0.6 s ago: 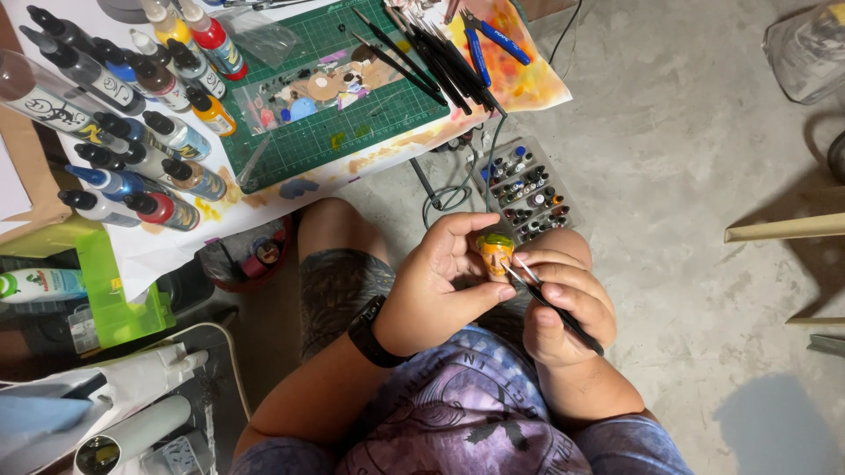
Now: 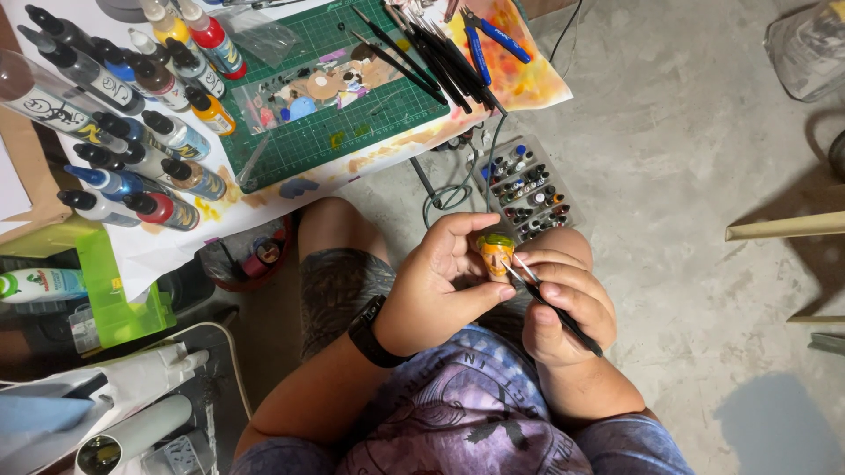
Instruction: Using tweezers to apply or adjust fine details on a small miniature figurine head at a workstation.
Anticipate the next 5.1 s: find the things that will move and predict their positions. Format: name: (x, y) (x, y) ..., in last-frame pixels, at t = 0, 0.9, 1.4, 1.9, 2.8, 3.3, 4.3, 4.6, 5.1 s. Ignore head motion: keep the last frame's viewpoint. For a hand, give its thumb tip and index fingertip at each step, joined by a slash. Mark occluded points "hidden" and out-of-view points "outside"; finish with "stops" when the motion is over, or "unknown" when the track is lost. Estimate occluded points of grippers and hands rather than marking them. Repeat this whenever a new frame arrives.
left hand: (509, 289)/(493, 212) (508, 288)/(494, 212) (506, 289)/(493, 214) (503, 285)/(492, 210) (490, 267)/(481, 213) (494, 270)/(480, 209) (496, 275)/(484, 206) stops

